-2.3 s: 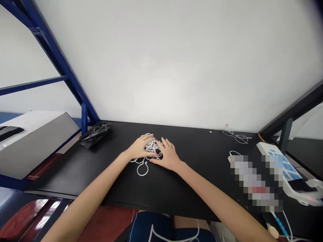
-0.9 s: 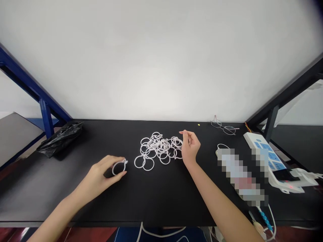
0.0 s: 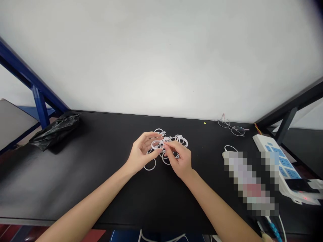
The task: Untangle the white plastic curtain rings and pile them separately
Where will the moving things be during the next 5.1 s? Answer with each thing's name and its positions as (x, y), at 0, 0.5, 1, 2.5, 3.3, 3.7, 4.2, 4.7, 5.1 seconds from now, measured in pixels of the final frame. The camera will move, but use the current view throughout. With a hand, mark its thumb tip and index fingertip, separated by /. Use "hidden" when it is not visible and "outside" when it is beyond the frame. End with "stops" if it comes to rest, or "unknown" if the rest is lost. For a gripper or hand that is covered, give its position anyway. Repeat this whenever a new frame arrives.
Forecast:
white plastic curtain ring: (157, 145) (152, 151) (151, 154) (148, 157) (137, 141) hidden hidden hidden (114, 137)
left hand: (162, 149)/(159, 136) (158, 145)/(161, 149) (154, 149)/(158, 151) (151, 146)/(154, 159) (142, 133)/(147, 142) (133, 122)/(135, 126) (126, 129)/(127, 131) (122, 131)/(123, 133) (146, 148)/(149, 146)
right hand: (167, 148)/(162, 144) (162, 152)/(158, 152) (163, 156)/(163, 164) (160, 159)/(161, 169) (165, 154)/(161, 162) (170, 150)/(164, 159) (168, 151)/(163, 158) (168, 151)/(163, 157) (172, 147)/(166, 152)

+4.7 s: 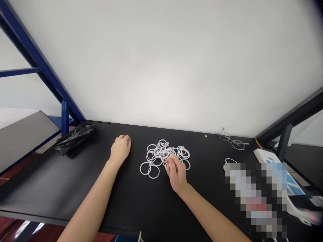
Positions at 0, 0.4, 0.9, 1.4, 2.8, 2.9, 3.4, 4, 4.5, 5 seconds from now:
white plastic curtain ring: (145, 169) (145, 169) (147, 172) (150, 173) hidden hidden (157, 159) (155, 159) (157, 158) (154, 160)
left hand: (129, 141)/(130, 142) (150, 156)/(154, 155) (155, 164)/(154, 164) (158, 163)/(158, 164) (158, 168)/(164, 155) (156, 165)/(165, 155) (162, 162)/(165, 153) (159, 160)/(159, 157) (157, 160)/(161, 145) (154, 153)/(157, 160)
right hand: (170, 160)/(166, 166) (174, 156)/(169, 161) (176, 155)/(171, 160) (175, 155)/(170, 160) (170, 157)/(168, 160) (165, 159)/(166, 161) (163, 161)/(163, 162) (161, 163)/(159, 162) (165, 161)/(163, 161) (160, 164)/(159, 161)

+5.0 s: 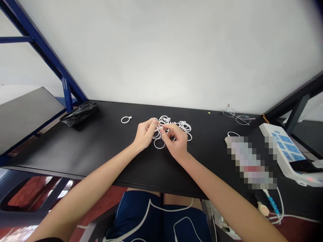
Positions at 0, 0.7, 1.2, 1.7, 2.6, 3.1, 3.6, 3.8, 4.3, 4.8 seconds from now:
white plastic curtain ring: (155, 128) (153, 132) (153, 132) (153, 132) hidden hidden hidden hidden hidden (126, 119)
left hand: (156, 120)/(159, 129) (156, 118)/(156, 133) (159, 121)/(157, 135) (159, 120)/(157, 135) (134, 114)/(131, 119) (132, 116)/(131, 119) (132, 117)/(130, 117) (132, 116)/(130, 116) (136, 115)/(135, 115) (150, 133)/(150, 130)
right hand: (162, 130)/(161, 128) (159, 135)/(162, 143) (158, 137)/(161, 144) (159, 136)/(161, 144) (149, 149)/(148, 148) (154, 143)/(151, 147) (153, 144)/(152, 145) (152, 145)/(153, 145) (153, 144)/(153, 144) (156, 142)/(155, 144)

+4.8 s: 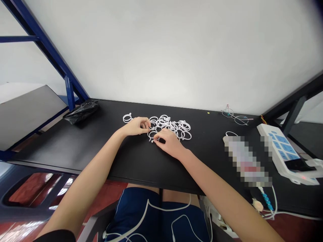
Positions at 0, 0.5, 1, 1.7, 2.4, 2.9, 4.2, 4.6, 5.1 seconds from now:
white plastic curtain ring: (157, 139) (157, 135) (158, 126) (161, 125) (163, 123) (168, 122) (159, 126) stops
white plastic curtain ring: (153, 134) (154, 131) (158, 132) (153, 124) (149, 121) (151, 127) (153, 134) stops
left hand: (151, 132)/(150, 128) (152, 129)/(152, 127) (157, 130)/(159, 127) (154, 124)/(152, 125) (154, 124)/(142, 123) (158, 133)/(156, 127) (163, 132)/(165, 123) (161, 128)/(162, 124) (161, 128)/(163, 126)
right hand: (156, 140)/(155, 142) (158, 136)/(154, 139) (163, 128)/(163, 125) (166, 127)/(166, 126) (168, 127)/(167, 128) (167, 126)/(167, 128) (164, 127)/(164, 132) (165, 127)/(163, 132) (165, 128)/(166, 135)

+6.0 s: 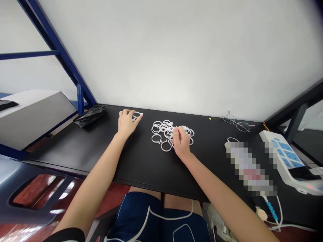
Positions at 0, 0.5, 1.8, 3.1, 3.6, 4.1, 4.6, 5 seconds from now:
white plastic curtain ring: (136, 115) (134, 121) (132, 126) stops
white plastic curtain ring: (156, 138) (156, 138) (156, 138) (165, 134) (160, 131) (158, 128) stops
left hand: (142, 116)/(137, 113) (137, 121)/(132, 121) (154, 131)/(154, 130) (157, 127)/(157, 128) (161, 138)/(164, 126) (159, 132)/(162, 124) (158, 132)/(161, 125) (157, 133)/(161, 128)
right hand: (175, 129)/(177, 138) (174, 129)/(176, 137) (173, 129)/(175, 137) (165, 135)/(163, 137) (164, 136)/(164, 138) (164, 134)/(163, 135) (163, 134)/(162, 137) (162, 136)/(161, 140)

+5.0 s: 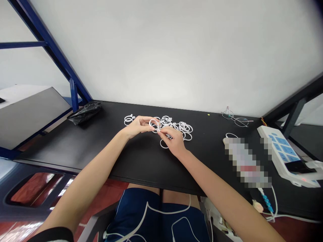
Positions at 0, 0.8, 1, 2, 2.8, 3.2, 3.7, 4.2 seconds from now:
white plastic curtain ring: (154, 124) (154, 124) (154, 124) (157, 127) (137, 119) stops
left hand: (155, 129)/(159, 124) (155, 130)/(158, 125) (155, 130)/(158, 125) (160, 134)/(161, 126) (142, 122)/(138, 119) (140, 121)/(137, 118) (140, 121)/(137, 120) (142, 116)/(142, 115)
right hand: (160, 132)/(159, 136) (159, 133)/(159, 137) (160, 132)/(159, 137) (163, 129)/(161, 129) stops

